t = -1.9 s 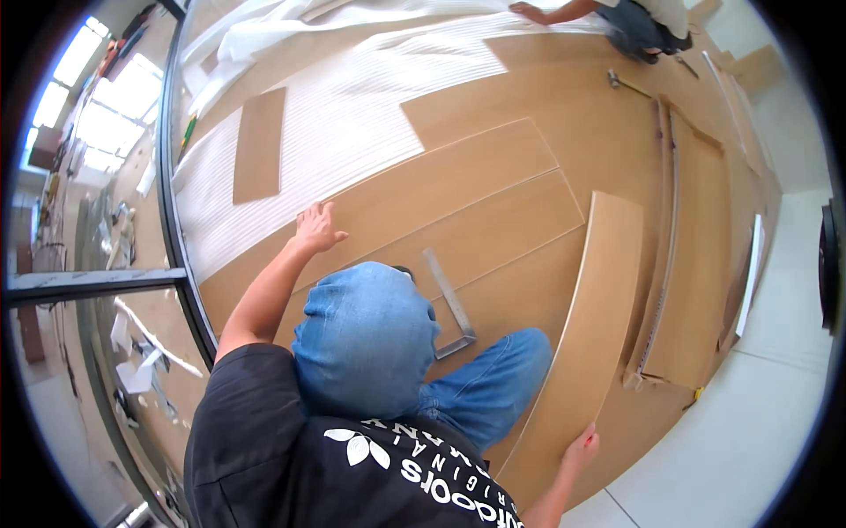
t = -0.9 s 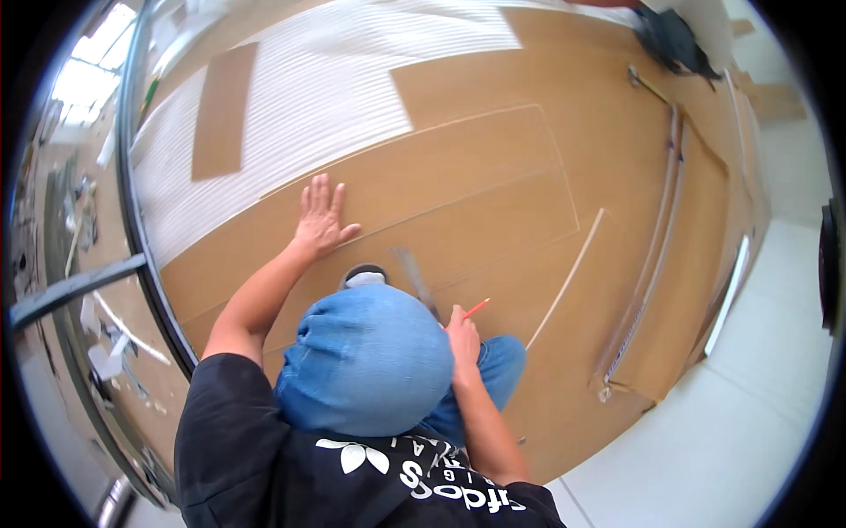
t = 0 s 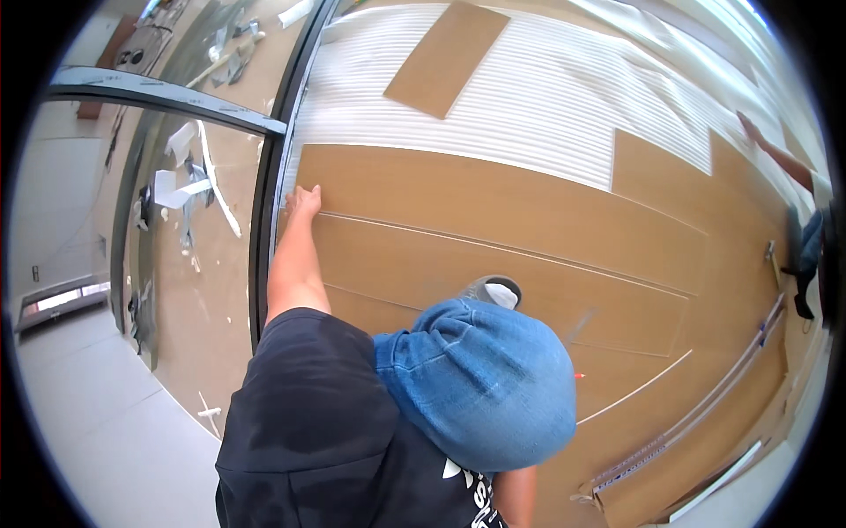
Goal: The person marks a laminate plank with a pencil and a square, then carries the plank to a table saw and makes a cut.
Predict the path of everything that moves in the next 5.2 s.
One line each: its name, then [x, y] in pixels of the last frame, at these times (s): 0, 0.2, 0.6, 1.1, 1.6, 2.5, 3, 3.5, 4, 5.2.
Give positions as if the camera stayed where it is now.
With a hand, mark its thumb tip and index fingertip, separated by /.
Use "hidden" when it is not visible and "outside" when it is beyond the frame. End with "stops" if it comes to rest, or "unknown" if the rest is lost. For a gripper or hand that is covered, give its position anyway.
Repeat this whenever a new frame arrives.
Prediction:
long wood-look laminate plank: [502, 205] [512, 210] [551, 208] [583, 202] stops
metal try square: [576, 330] [552, 344] [585, 313] [567, 211] [553, 210] [557, 211] [558, 205] [558, 204] [559, 204] [553, 226]
red pencil: [578, 376] [554, 370] [575, 349] [575, 242] [594, 285] [580, 279] [601, 229] [586, 191] [583, 201] [572, 294]
left hand: [315, 186]/[294, 187] [295, 193]/[285, 197] [329, 180]/[327, 183] [483, 240]/[489, 209] [512, 241]/[521, 227] [515, 241]/[524, 227] [534, 251]/[559, 215] [536, 252]/[557, 216] [536, 251]/[559, 216] [529, 270]/[531, 254]
right hand: [531, 363]/[546, 360] [535, 360]/[547, 356] [563, 334]/[577, 332] [555, 228]/[570, 225] [581, 268]/[591, 265] [565, 264]/[575, 257] [603, 217]/[601, 210] [585, 186]/[588, 179] [585, 196]/[585, 188] [558, 299]/[574, 282]

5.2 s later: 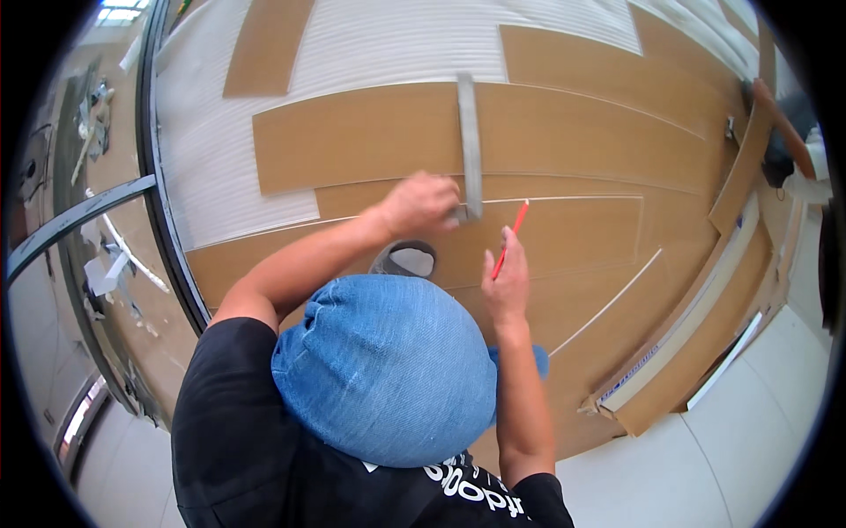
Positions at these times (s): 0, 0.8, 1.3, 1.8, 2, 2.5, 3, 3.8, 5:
long wood-look laminate plank: [516, 129] [516, 117] [545, 106] [564, 330] [575, 457] [591, 443] [574, 397] [574, 378] [574, 378]
long wood-look laminate plank: [452, 248] [452, 248] [452, 248] [452, 248] [452, 248] [452, 248] [452, 248] [393, 235] [447, 187]
metal try square: [472, 165] [503, 226] [501, 269] stops
red pencil: [509, 242] [496, 247] [507, 289] stops
left hand: [453, 224]/[450, 207] [252, 121]/[251, 130] [82, 159]/[117, 122] outside outside [330, 194]/[333, 160] [337, 261]/[332, 231] [335, 265]/[321, 242] [384, 233]/[397, 181]
right hand: [493, 252]/[508, 230] [463, 269]/[465, 255] [480, 289]/[544, 263] outside outside/[568, 521] [493, 495]/[504, 484] [473, 463]/[476, 462] [461, 453]/[465, 454] [514, 333]/[521, 325]

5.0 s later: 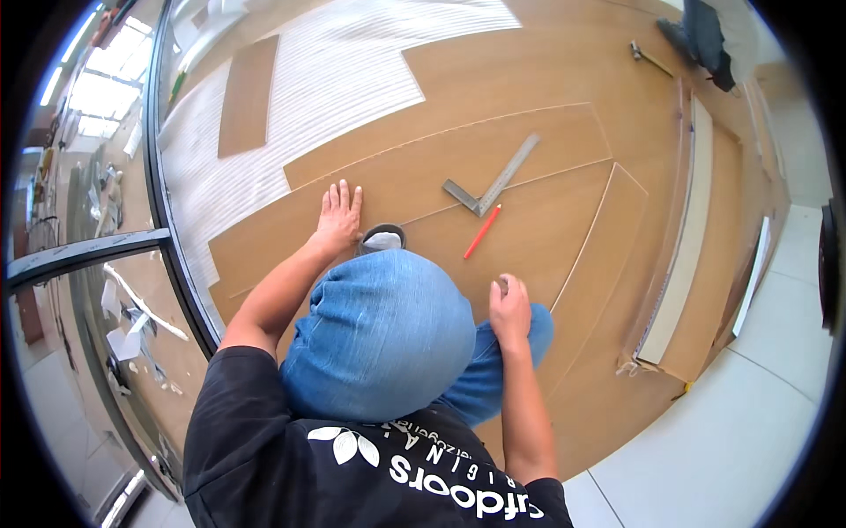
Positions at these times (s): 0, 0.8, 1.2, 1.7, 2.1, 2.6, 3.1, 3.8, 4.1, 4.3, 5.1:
long wood-look laminate plank: [403, 185] [405, 192] [434, 178] [446, 166] [471, 145] stops
metal try square: [498, 185] [498, 185] [489, 178] [477, 173] [469, 189] [346, 188] [368, 183] [371, 183] [372, 174] [376, 172] [380, 171]
red pencil: [481, 231] [500, 195] [445, 184] [460, 174] [429, 180] [350, 214] [353, 217] [364, 201] stops
left hand: [361, 236]/[360, 188] [226, 254]/[225, 260] [210, 253]/[218, 257] [255, 216]/[260, 217] [285, 178]/[281, 179] [308, 198]/[315, 192] [308, 184]/[309, 176] [326, 233]/[328, 223] [343, 221]/[346, 203] [351, 218]/[348, 190] [357, 215]/[355, 187]
right hand: [497, 285]/[504, 279] [493, 214]/[501, 210] [446, 201]/[458, 180] [457, 184]/[466, 169] [413, 198]/[423, 170] [330, 237]/[330, 212] [364, 221]/[362, 209] [371, 216]/[371, 201] stops

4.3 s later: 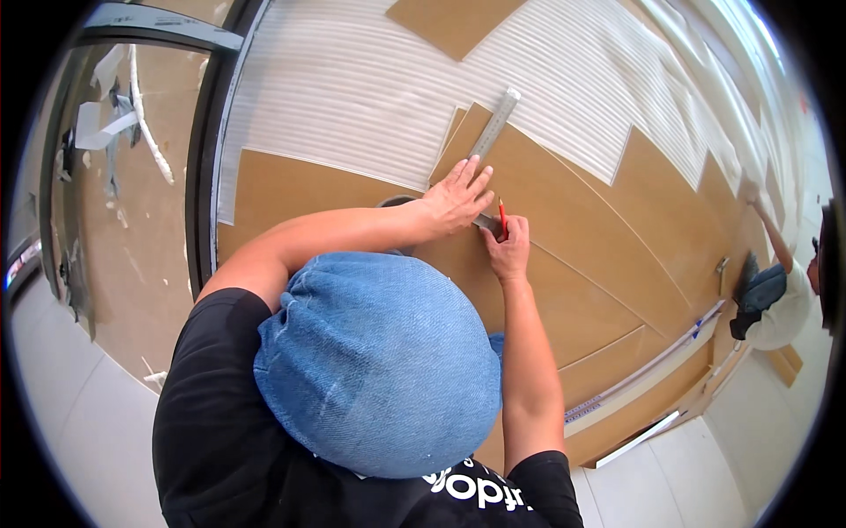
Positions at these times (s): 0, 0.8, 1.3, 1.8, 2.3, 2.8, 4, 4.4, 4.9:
metal try square: [482, 148] [486, 147] [485, 149] [470, 184] [472, 180] [476, 171] [480, 155] stops
red pencil: [502, 220] [504, 223] [498, 223] [510, 268] [528, 257] [495, 233] [505, 225] stops
left hand: [469, 216]/[491, 191] [476, 218]/[498, 193] [478, 212]/[497, 189] [492, 144]/[486, 165] [488, 132]/[488, 158] [480, 148]/[480, 134] [480, 219]/[498, 200] [479, 218]/[497, 200] unknown
right hand: [484, 231]/[497, 220] [486, 232]/[498, 223] [484, 232]/[496, 218] [484, 264]/[506, 244] [498, 259]/[508, 240] [485, 236]/[497, 224] stops

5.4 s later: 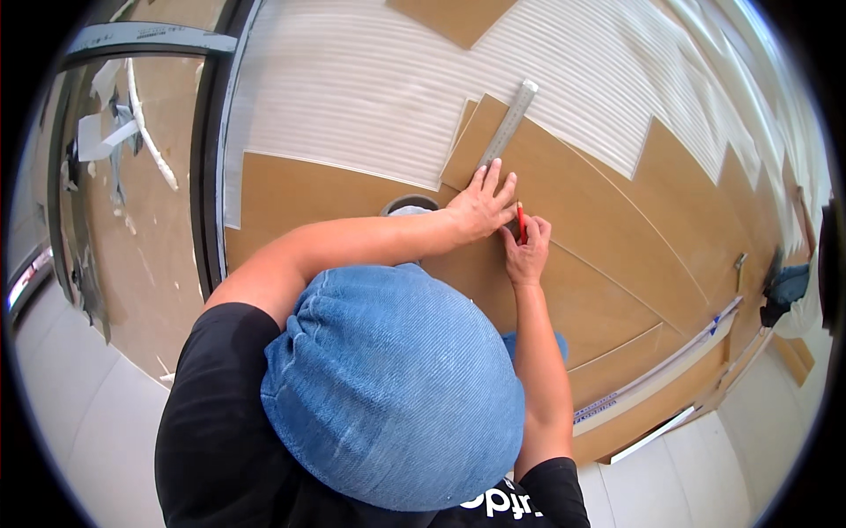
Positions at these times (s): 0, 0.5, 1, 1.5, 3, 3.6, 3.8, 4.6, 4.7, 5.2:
metal try square: [494, 150] [496, 150] [497, 149] [505, 137] [498, 148] [495, 155] [496, 154] [507, 129] [501, 148] [496, 179]
red pencil: [522, 223] [560, 207] [549, 148] [500, 155] [515, 126] [531, 91] [526, 99] [501, 148] [551, 165] [494, 288]
left hand: [496, 221]/[520, 201] [499, 218]/[522, 203] [503, 222]/[523, 203] [503, 225]/[515, 207] [506, 224]/[523, 204] [502, 223]/[524, 204] [503, 221]/[523, 204] [497, 224]/[519, 205] [498, 220]/[519, 203] [459, 248]/[469, 240]
right hand: [502, 227]/[519, 216] [543, 230]/[551, 208] [540, 146]/[532, 141] [497, 160]/[497, 159] [512, 132]/[512, 131] [526, 96]/[529, 95] [521, 103]/[526, 102] [501, 147]/[502, 145] [541, 164]/[535, 157] [483, 303]/[489, 280]

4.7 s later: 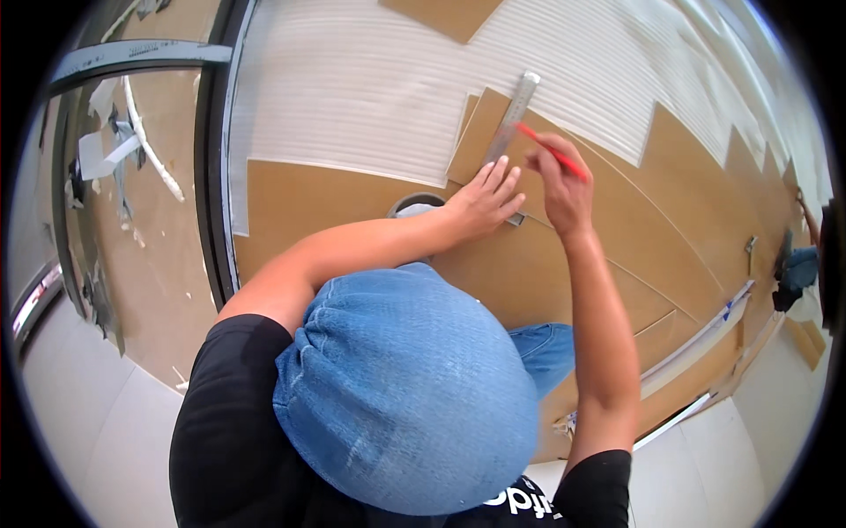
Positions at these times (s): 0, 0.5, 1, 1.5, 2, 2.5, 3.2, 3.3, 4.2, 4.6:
long wood-look laminate plank: [615, 214] [615, 214] [615, 214] [617, 211] [652, 275] [560, 369] [521, 366] [519, 369] [513, 349] [518, 351]
metal try square: [502, 139] [498, 170] [272, 201] hidden hidden hidden hidden hidden hidden outside
red pencil: [553, 153] [505, 281] [455, 273] [455, 290] [455, 290] [455, 290] [455, 290] [455, 290] [455, 290] hidden
left hand: [504, 212]/[524, 193] [467, 243]/[477, 234] [321, 280]/[319, 260] [461, 79]/[454, 65] [517, 96]/[507, 97] [558, 494]/[573, 482] [701, 359]/[708, 315] [697, 355]/[702, 314] [659, 356]/[656, 314] [639, 495]/[653, 477]
right hand: [543, 153]/[536, 146] [495, 297]/[500, 273] [459, 304]/[454, 286] [503, 258]/[511, 248] [585, 258]/[568, 235] [564, 455]/[561, 449] [456, 425]/[458, 421] [477, 423]/[481, 423] [494, 395]/[486, 400] [501, 397]/[485, 398]

